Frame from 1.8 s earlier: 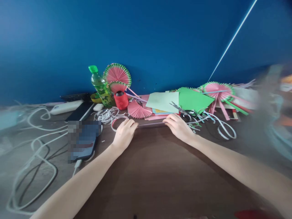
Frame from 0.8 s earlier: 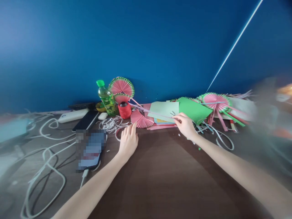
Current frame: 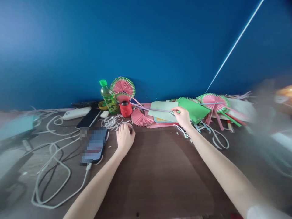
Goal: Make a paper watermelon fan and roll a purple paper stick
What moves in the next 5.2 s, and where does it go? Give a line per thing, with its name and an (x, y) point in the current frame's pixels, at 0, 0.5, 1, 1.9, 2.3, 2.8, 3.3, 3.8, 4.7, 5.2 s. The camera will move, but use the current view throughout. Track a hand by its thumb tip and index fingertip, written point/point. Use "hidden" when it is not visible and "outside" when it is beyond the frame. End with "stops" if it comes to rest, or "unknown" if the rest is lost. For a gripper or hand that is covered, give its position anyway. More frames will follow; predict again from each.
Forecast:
roll of tape: (125, 130) (129, 131) (131, 132) (126, 129) stops
left hand: (132, 130)/(131, 128) (136, 133)/(136, 132) (138, 134)/(137, 135) (132, 131)/(132, 130) stops
right hand: (175, 112)/(170, 111) (166, 118)/(164, 118) (167, 124)/(167, 122) (167, 120)/(161, 122) (164, 121)/(162, 122) (168, 118)/(164, 121) (168, 121)/(165, 122) (170, 124)/(165, 123) (168, 119)/(169, 121) (168, 122)/(167, 122)

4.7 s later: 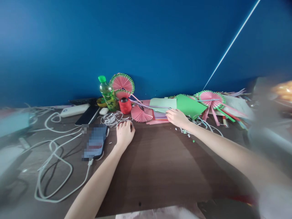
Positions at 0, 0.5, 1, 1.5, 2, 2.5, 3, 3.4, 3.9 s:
purple paper sheet: (160, 114) (160, 114) (160, 114) (160, 114) (163, 113) (163, 113) (163, 112) (165, 112) (168, 108)
left hand: (132, 127)/(132, 127) (132, 128)/(132, 127) (132, 127)/(132, 127) (132, 127)/(131, 127) (132, 128)/(131, 127) (132, 128)/(131, 127) (134, 127)/(134, 123) (164, 125)/(164, 117) (168, 126)/(166, 119)
right hand: (167, 116)/(167, 118) (167, 119)/(166, 118) (167, 117)/(166, 118) (166, 113)/(167, 116) (165, 112)/(168, 115) (164, 111)/(168, 114) (165, 112)/(168, 115) (166, 110)/(171, 114) (170, 103)/(172, 107)

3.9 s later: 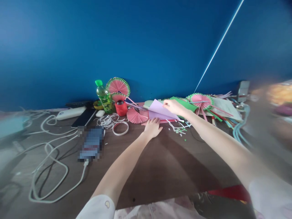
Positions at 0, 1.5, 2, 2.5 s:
purple paper sheet: (162, 110) (180, 115) (175, 125) (196, 95)
small green and white paper scraps: (179, 130) (183, 136) (184, 132) (186, 129)
left hand: (162, 127)/(160, 120) (181, 135)/(179, 127) unknown
right hand: (163, 105)/(165, 109) (190, 109)/(188, 110) (183, 112)/(184, 114) (205, 96)/(201, 96)

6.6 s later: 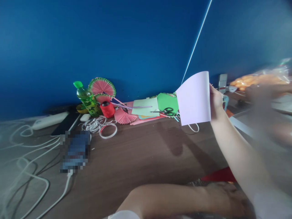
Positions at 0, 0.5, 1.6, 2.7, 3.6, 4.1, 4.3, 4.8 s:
purple paper sheet: (194, 99) hidden (141, 141) (138, 142) (138, 144) stops
tangle of white tape backing strips: (94, 125) (94, 125) (94, 125) hidden (83, 131) hidden hidden hidden

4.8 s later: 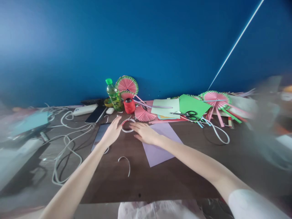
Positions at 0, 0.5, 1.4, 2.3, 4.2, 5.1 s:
roll of tape: (128, 125) (141, 133) (147, 132) (147, 133) (126, 121) (124, 120)
left hand: (120, 125)/(121, 117) (129, 117)/(126, 112) (125, 119)/(127, 116) (132, 127)/(133, 121) unknown
right hand: (136, 136)/(131, 129) (146, 138)/(146, 138) (152, 140)/(153, 139) (152, 140)/(153, 139) (129, 125)/(125, 126) (170, 162)/(164, 149)

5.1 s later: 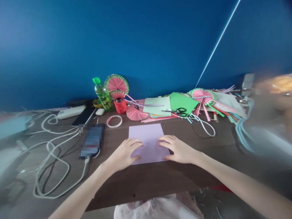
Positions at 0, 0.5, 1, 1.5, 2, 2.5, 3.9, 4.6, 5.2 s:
left hand: (139, 157)/(143, 148) (143, 165)/(141, 162) (143, 157)/(143, 158) (144, 157)/(143, 158) (145, 153)/(143, 157) (146, 156)/(142, 158) (134, 158)/(132, 158) (125, 159)/(149, 159) (132, 158)/(148, 160)
right hand: (163, 160)/(157, 148) (164, 158)/(161, 154) (165, 127)/(161, 124) (165, 125)/(162, 126) (160, 151)/(164, 152) (160, 153)/(166, 152) (160, 152)/(166, 149) (167, 152)/(170, 148) (163, 160)/(152, 159)

